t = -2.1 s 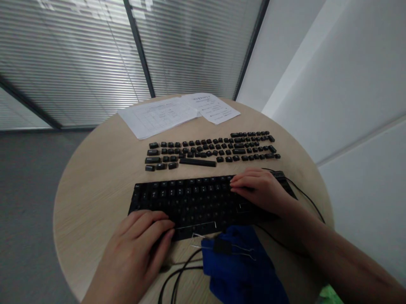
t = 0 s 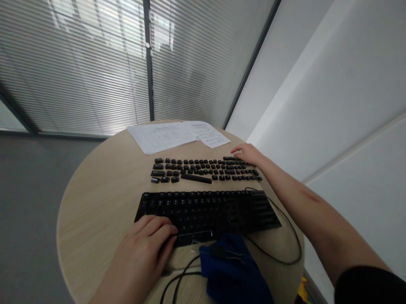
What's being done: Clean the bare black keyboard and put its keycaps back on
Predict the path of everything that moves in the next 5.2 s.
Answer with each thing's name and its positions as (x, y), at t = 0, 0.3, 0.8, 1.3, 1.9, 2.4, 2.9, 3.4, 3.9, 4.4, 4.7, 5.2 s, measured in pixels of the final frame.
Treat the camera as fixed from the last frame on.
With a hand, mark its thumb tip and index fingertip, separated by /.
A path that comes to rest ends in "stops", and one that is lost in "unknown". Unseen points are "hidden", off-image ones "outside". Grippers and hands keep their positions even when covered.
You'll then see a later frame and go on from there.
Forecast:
wide black keycap: (226, 158) (226, 158) (234, 158) (239, 195) (235, 198) (235, 198) (233, 199) (228, 198) stops
small black keycap: (232, 158) (232, 158) (232, 158) (232, 158) (232, 158) (232, 158) (232, 158) (232, 158) (232, 158) (233, 157) (245, 187) (237, 196)
left hand: (174, 234)/(177, 236) (175, 234)/(179, 235) (177, 235)/(179, 233) (174, 240)/(174, 235) (172, 241)/(173, 235) (172, 241)/(174, 236) (173, 240)/(175, 235) (177, 238)/(174, 234) (171, 239)/(167, 233) (175, 239)/(173, 213) (175, 233)/(167, 203) (173, 234)/(166, 205)
right hand: (235, 155)/(231, 154) (229, 160)/(226, 158) (237, 161)/(234, 158) (240, 199)/(236, 198) (237, 200)/(234, 205) (237, 200)/(233, 202) (236, 201)/(232, 206) (264, 182)/(257, 182) (236, 156)/(233, 156) (234, 157)/(231, 156) (249, 188)/(246, 186) (239, 200)/(236, 198)

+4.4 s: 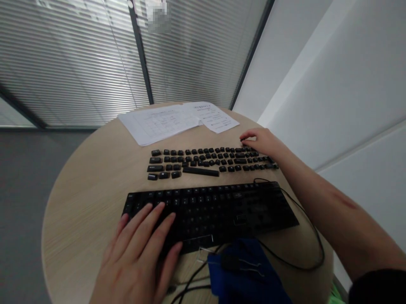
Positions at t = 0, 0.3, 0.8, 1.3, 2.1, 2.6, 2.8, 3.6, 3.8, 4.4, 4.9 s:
small black keycap: (242, 142) (261, 181) (250, 191) (247, 191) (246, 192) (246, 192) (246, 192) (246, 192) (246, 192) (246, 192) hidden
small black keycap: (246, 143) (246, 143) (246, 143) (246, 143) (246, 143) (246, 143) (244, 144) (272, 178) (261, 185) (255, 190) (254, 192)
left hand: (177, 250)/(172, 219) (176, 241)/(166, 205) (175, 243)/(165, 207) (171, 239)/(168, 208) (171, 238)/(173, 207) (171, 240)/(173, 210) (168, 239)/(166, 208) (168, 238)/(165, 205) (169, 239)/(167, 205) (173, 243)/(168, 205) (175, 243)/(168, 205)
right hand: (244, 142)/(240, 141) (265, 182)/(261, 180) (252, 195)/(248, 193) (252, 195)/(246, 199) (267, 162)/(260, 163) (247, 143)/(244, 142) (246, 144)/(241, 144) (274, 179)/(272, 179) (262, 192)/(258, 193) (257, 193)/(253, 196) (256, 193)/(254, 197)

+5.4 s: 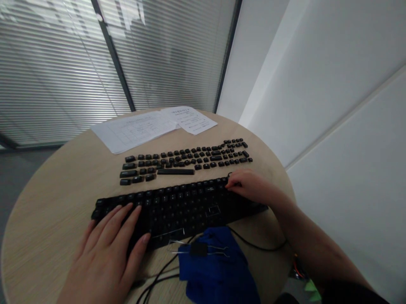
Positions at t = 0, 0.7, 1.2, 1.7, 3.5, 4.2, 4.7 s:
small black keycap: (226, 142) (226, 142) (225, 144) (225, 142) (256, 160) (233, 183) (232, 183)
right hand: (230, 188)/(227, 191) (238, 147)/(233, 148) (228, 143)/(225, 142) (228, 147)/(226, 144) (256, 164)/(255, 160) (234, 187)/(232, 186) (235, 186)/(231, 188)

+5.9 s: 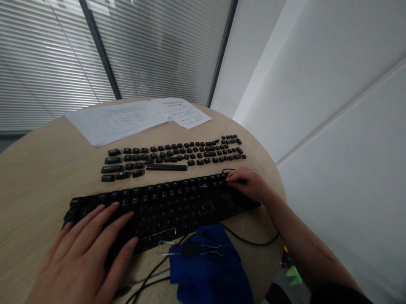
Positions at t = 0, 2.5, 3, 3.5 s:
small black keycap: (223, 138) (242, 164) (229, 179) (227, 180)
left hand: (129, 246)/(128, 216) (122, 247)/(125, 224) (120, 243)/(116, 225) (121, 245)/(120, 223)
right hand: (229, 183)/(226, 183) (241, 170)/(239, 166) (231, 183)/(228, 181) (229, 184)/(225, 183)

